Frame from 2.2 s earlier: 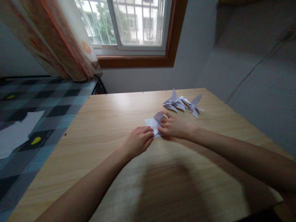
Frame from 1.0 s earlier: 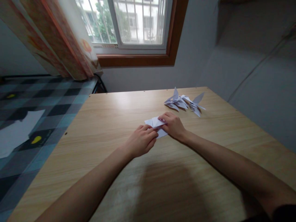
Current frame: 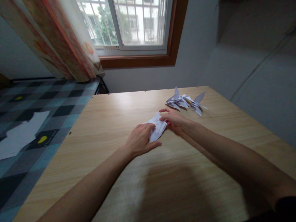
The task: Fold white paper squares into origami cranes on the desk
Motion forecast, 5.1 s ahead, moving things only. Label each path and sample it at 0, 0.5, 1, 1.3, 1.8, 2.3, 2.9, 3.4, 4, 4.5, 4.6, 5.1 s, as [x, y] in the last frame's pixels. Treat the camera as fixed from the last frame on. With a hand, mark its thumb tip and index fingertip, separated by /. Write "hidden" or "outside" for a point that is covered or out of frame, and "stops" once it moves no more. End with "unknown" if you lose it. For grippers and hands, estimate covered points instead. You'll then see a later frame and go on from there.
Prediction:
white origami paper: [156, 127] [145, 119] [152, 129] [156, 129] [155, 131] [159, 131] [157, 130] [155, 129] [156, 127] [161, 132] [161, 133] [158, 132]
left hand: [159, 143]/[156, 131] [146, 123]/[141, 116] [155, 141]/[156, 128] [154, 139]/[153, 127] [152, 131]/[151, 132] [154, 144]/[156, 133] [152, 134]/[148, 139] [153, 134]/[148, 138] [150, 129]/[146, 130] [156, 137]/[154, 137] [156, 137]/[154, 136] [154, 137]/[156, 133]
right hand: [158, 119]/[159, 112] [151, 120]/[152, 114] [157, 129]/[151, 119] [164, 141]/[160, 128] [163, 135]/[165, 138] [171, 133]/[169, 134] [163, 135]/[164, 136] [162, 137]/[165, 140] [164, 135]/[162, 133] [174, 126]/[168, 121] [174, 128]/[166, 121] [163, 129]/[164, 130]

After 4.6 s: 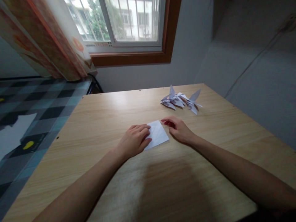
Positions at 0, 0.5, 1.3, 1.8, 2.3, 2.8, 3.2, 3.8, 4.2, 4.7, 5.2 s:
white origami paper: [156, 134] [153, 133] [153, 132] [152, 130] [153, 129] [151, 134] [153, 130] [151, 129] [152, 127] [152, 126] [150, 129]
left hand: [151, 139]/[149, 138] [150, 138]/[152, 134] [151, 142]/[151, 121] [141, 136]/[149, 130] [149, 139]/[148, 132] [141, 134]/[141, 135] [144, 135]/[142, 138] [145, 138]/[152, 134] [138, 134]/[145, 131] [147, 134]/[151, 130] [153, 143]/[146, 111]
right hand: [170, 128]/[161, 122] [159, 130]/[159, 131] [158, 145]/[155, 138] [160, 137]/[158, 135] [160, 134]/[162, 137] [159, 140]/[160, 136] [149, 150]/[148, 139] [152, 146]/[150, 139] [157, 142]/[157, 137] [155, 136]/[156, 138] [154, 140]/[149, 135]

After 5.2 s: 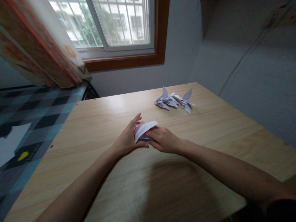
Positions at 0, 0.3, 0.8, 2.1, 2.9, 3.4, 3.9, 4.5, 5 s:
white origami paper: [145, 131] [145, 130] [144, 130] [145, 126] [150, 127] [149, 129] [147, 125] [149, 128] [150, 133]
left hand: [148, 145]/[139, 114] [148, 145]/[145, 116] [144, 143]/[141, 109] [140, 122]/[147, 104] [147, 142]/[149, 134] [144, 139]/[147, 139] [146, 141]/[150, 138] [144, 142]/[150, 137] [143, 140]/[149, 132]
right hand: [149, 142]/[144, 137] [149, 141]/[143, 135] [151, 138]/[145, 134] [149, 143]/[146, 142] [147, 145]/[144, 136] [159, 131]/[159, 137] [151, 130]/[153, 134] [149, 126]/[146, 115] [154, 133]/[148, 130]

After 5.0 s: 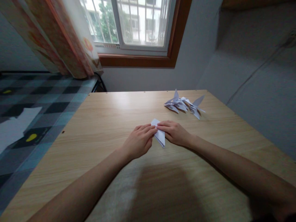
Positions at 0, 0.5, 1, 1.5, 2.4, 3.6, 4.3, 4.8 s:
left hand: [151, 138]/[158, 131] [155, 144]/[157, 136] [152, 136]/[153, 133] [146, 130]/[146, 131] [141, 131]/[147, 126] [153, 139]/[151, 139] [152, 140]/[152, 142] [155, 144]/[155, 142]
right hand: [162, 133]/[155, 129] [169, 159]/[160, 145] [163, 140]/[159, 133] [159, 130]/[157, 121] [165, 131]/[164, 135] [165, 140]/[160, 141] [160, 137]/[156, 137] [163, 139]/[157, 139]

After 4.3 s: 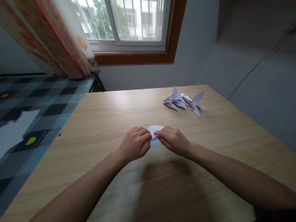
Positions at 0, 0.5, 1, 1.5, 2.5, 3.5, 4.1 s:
left hand: [150, 140]/[151, 141] [153, 144]/[153, 141] [154, 145]/[156, 139] [154, 144]/[156, 139] [154, 141]/[156, 140] [152, 136]/[151, 138] [153, 140]/[156, 138]
right hand: [158, 137]/[154, 136] [162, 138]/[156, 138] [160, 131]/[156, 123] [161, 130]/[157, 129] [159, 136]/[156, 131] [160, 134]/[164, 138] [161, 129]/[157, 131]

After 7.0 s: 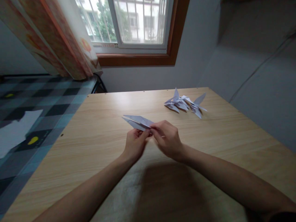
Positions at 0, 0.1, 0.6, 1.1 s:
white origami paper: [143, 125] [144, 125] [149, 132] [153, 133]
left hand: [152, 130]/[153, 131] [152, 130]/[153, 131] [147, 128]/[141, 123] [147, 137]/[149, 129]
right hand: [154, 130]/[150, 130] [154, 128]/[152, 126] [153, 129]/[154, 126] [156, 132]/[155, 128]

